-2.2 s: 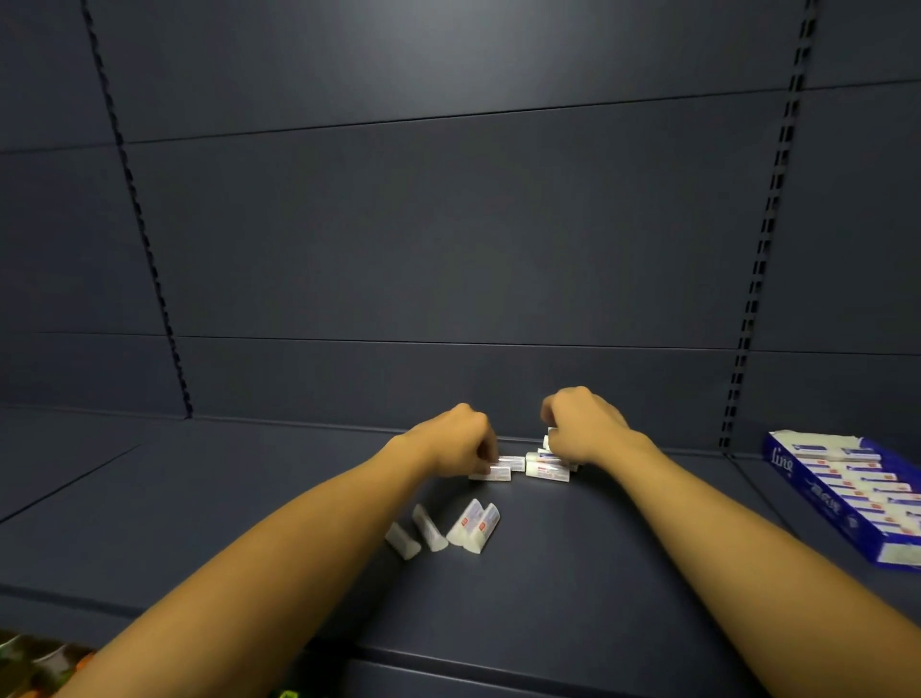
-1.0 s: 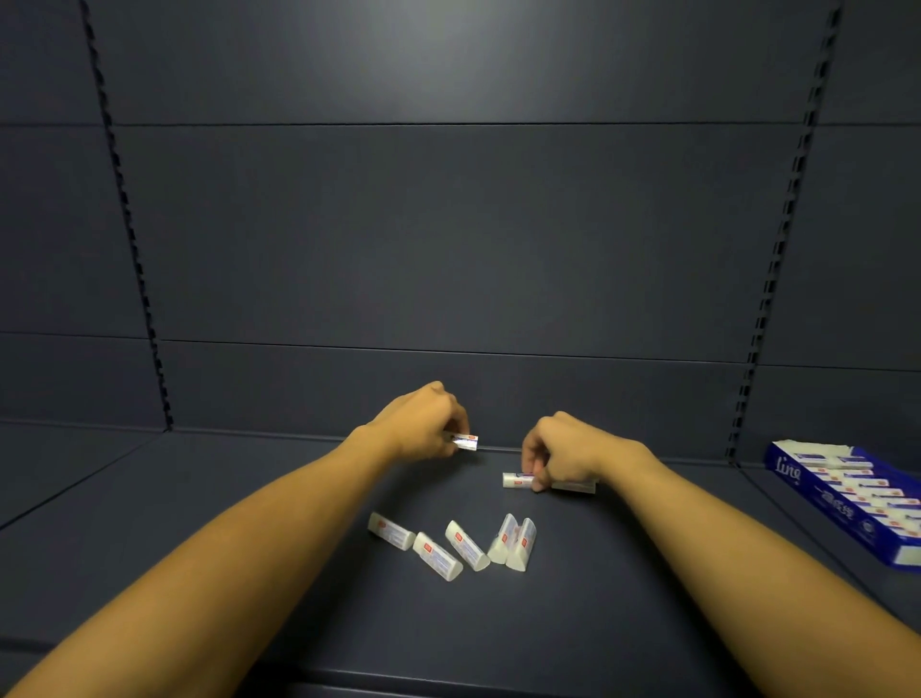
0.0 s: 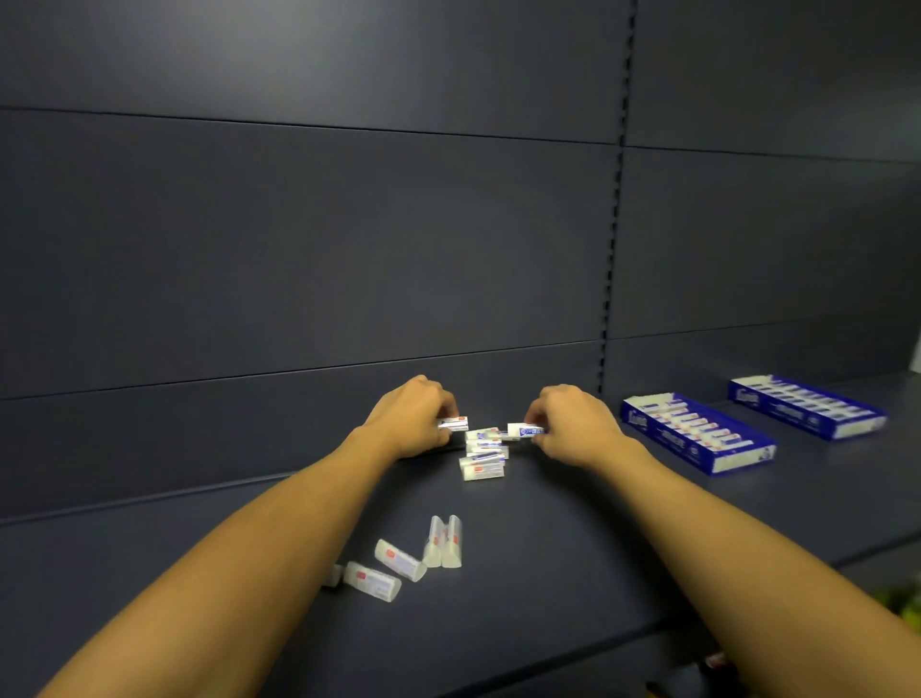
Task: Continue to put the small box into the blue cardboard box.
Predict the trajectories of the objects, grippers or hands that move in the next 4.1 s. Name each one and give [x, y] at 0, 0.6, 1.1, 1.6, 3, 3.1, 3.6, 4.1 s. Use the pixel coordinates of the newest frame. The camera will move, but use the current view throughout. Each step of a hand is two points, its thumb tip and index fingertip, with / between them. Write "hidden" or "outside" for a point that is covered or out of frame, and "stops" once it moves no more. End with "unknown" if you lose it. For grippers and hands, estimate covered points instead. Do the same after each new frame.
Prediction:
small white eraser box: [453, 425] [575, 420] [675, 428] [675, 407] [661, 406] stops
small white eraser box: [525, 430] [661, 429] [760, 432] [755, 405] [693, 393] [691, 394] [688, 401] [685, 407]
left hand: [446, 429]/[454, 418] [568, 426]/[571, 414] [666, 429]/[667, 422] [674, 411]/[664, 400] [662, 410]/[656, 400] [661, 409]/[655, 399] [654, 408]/[651, 404] [656, 404]/[648, 401]
right hand: [536, 432]/[528, 426] [684, 431]/[669, 424] [779, 436]/[762, 421] [758, 413]/[751, 395] [689, 398]/[682, 382] [688, 398]/[681, 383] [685, 403]/[675, 388] [682, 410]/[675, 398]

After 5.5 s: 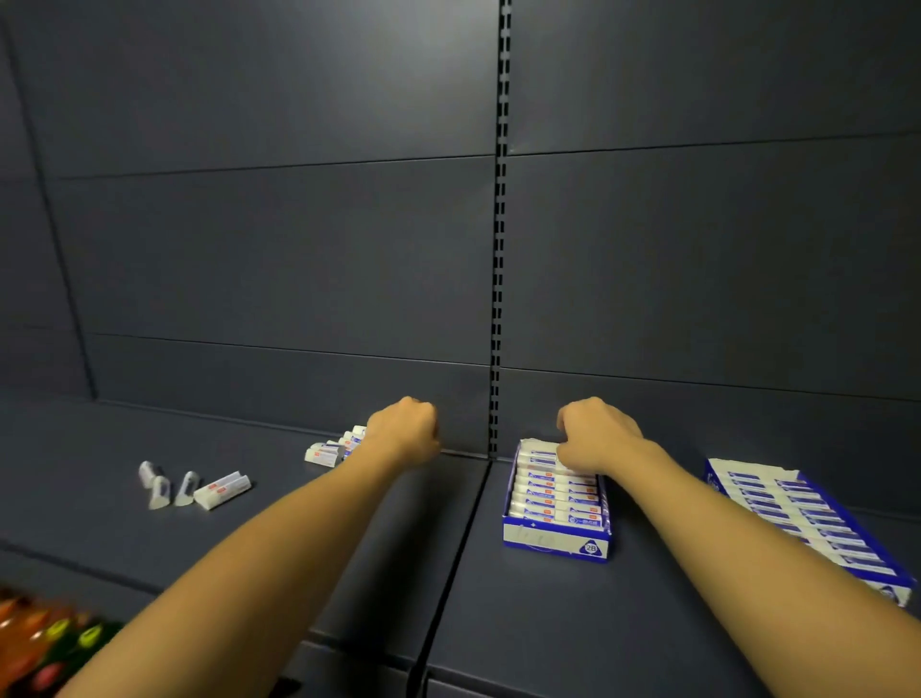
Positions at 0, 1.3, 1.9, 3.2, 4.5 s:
small white eraser box: [358, 439] [358, 439] [358, 439] [358, 440] [338, 418]
left hand: [427, 435]/[425, 436] [230, 454]/[215, 469] [269, 439]/[270, 444] [341, 426]/[356, 429] [325, 422]/[336, 412]
right hand: [565, 448]/[564, 434] [354, 479]/[359, 476] [384, 443]/[386, 437] [376, 440]/[384, 424] [375, 431]/[377, 419]

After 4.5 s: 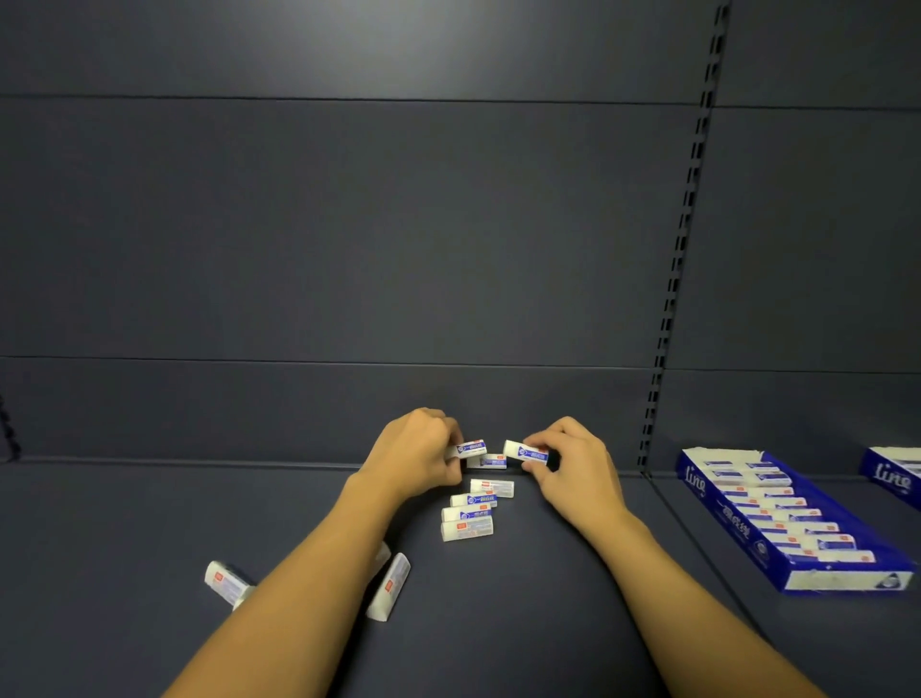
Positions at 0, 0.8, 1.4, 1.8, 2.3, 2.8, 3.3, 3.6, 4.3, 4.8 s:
small white eraser box: [466, 449] [526, 454] [645, 479] [733, 497] [766, 484] [758, 462] [745, 472] [749, 487] [747, 490] [739, 487]
small white eraser box: [527, 453] [613, 475] [829, 532] outside [910, 520] [828, 469] [794, 454] [803, 440] [803, 455] [793, 465]
left hand: [455, 457]/[458, 441] [507, 458]/[515, 437] [621, 485]/[626, 461] [701, 501]/[696, 475] [749, 501]/[736, 476] [742, 480]/[737, 461] [735, 488]/[725, 465] [730, 491]/[725, 471] [730, 484]/[724, 471] [720, 458]/[710, 446]
right hand: [526, 462]/[524, 445] [623, 480]/[614, 466] [843, 543]/[829, 509] outside [902, 529]/[895, 498] [821, 475]/[813, 453] [790, 464]/[784, 444] [801, 453]/[797, 431] [801, 463]/[795, 441] [792, 473]/[783, 450]

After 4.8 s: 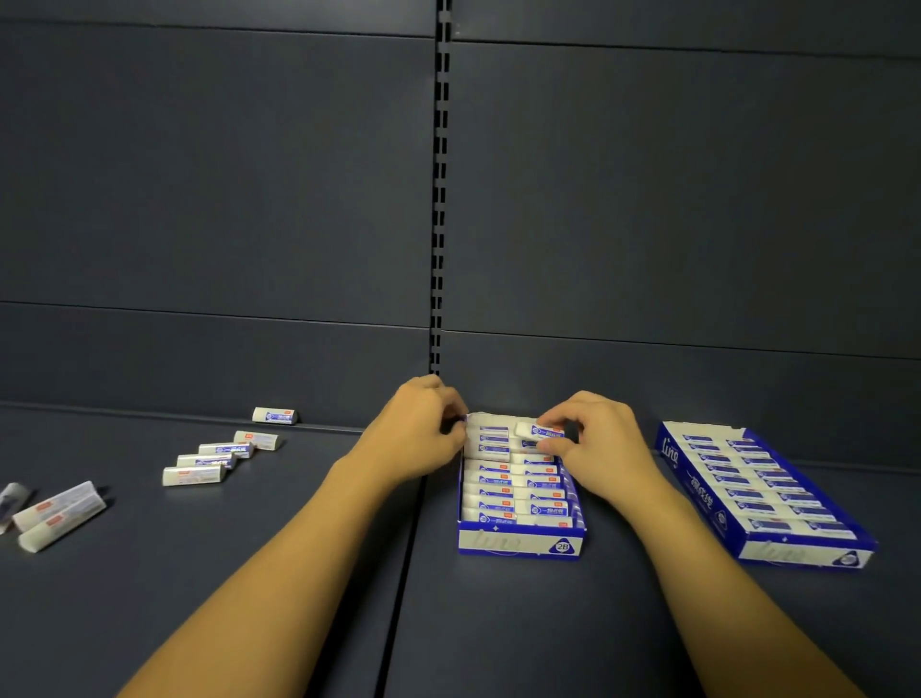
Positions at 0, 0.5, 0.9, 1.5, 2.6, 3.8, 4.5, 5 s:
small white eraser box: [540, 432] [535, 453] [532, 455] [533, 453] hidden hidden hidden hidden
small white eraser box: [256, 439] [256, 439] [256, 439] [256, 439] [256, 439] [256, 439] [256, 439] [226, 437]
left hand: [464, 421]/[467, 410] [439, 425]/[453, 412] [434, 425]/[447, 412] [419, 432]/[426, 427] [147, 519]/[151, 505] [145, 430]/[168, 426] [249, 424]/[256, 430] [219, 433]/[229, 423]
right hand: [536, 439]/[539, 417] [531, 454]/[530, 433] [532, 458]/[533, 444] [562, 447]/[563, 422] [438, 519]/[437, 506] [290, 433]/[298, 418] [321, 410]/[317, 401] [293, 408]/[289, 398]

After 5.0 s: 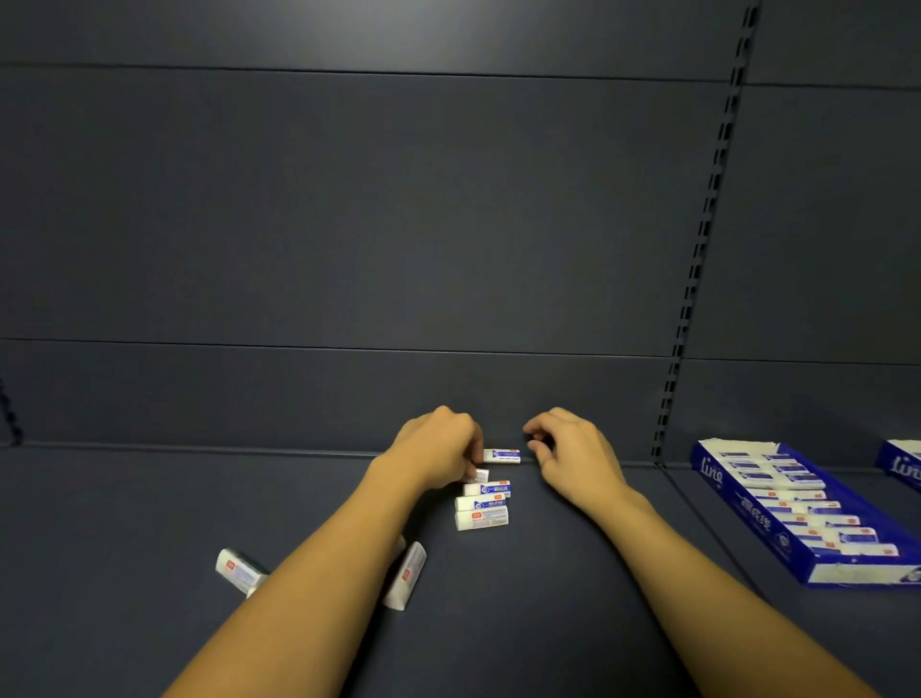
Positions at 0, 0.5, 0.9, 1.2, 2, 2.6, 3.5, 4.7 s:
small white eraser box: [476, 475] [461, 471] [460, 470] [460, 470] [467, 432] [549, 458] [749, 507] [769, 445]
small white eraser box: [501, 456] [494, 457] [492, 456] [499, 455] [545, 443] [659, 487] outside [844, 449]
left hand: [469, 472]/[476, 460] [455, 478]/[461, 463] [451, 480]/[461, 461] [453, 474]/[461, 459] [461, 432]/[462, 425] [540, 457]/[544, 450] [732, 504]/[729, 493] [761, 446]/[761, 435]
right hand: [535, 442]/[526, 432] [507, 456]/[501, 440] [499, 460]/[494, 447] [505, 458]/[501, 446] [563, 441]/[566, 436] [684, 492]/[695, 490] outside [841, 455]/[828, 434]

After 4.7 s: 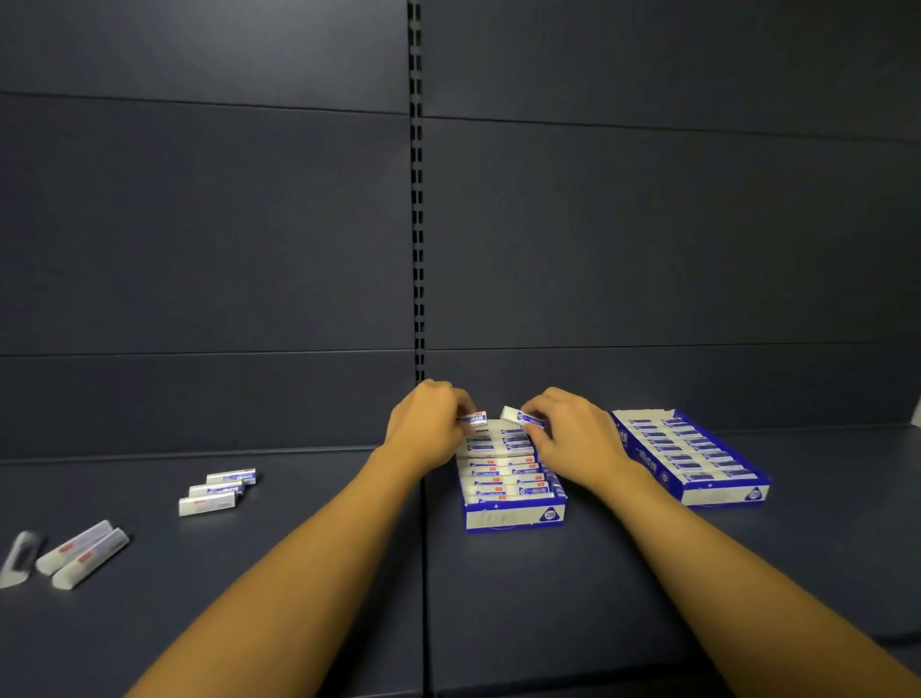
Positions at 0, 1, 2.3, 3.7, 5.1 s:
small white eraser box: [473, 419] [482, 452] [485, 459] [486, 460] hidden
small white eraser box: [522, 417] [514, 437] [516, 455] [513, 458] hidden
left hand: [466, 420]/[471, 411] [482, 456]/[484, 436] [481, 446]/[483, 440] [480, 448]/[484, 440] [161, 499]/[172, 493]
right hand: [521, 423]/[520, 407] [511, 441]/[508, 422] [513, 455]/[506, 434] [513, 457]/[514, 444] [374, 475]/[362, 461]

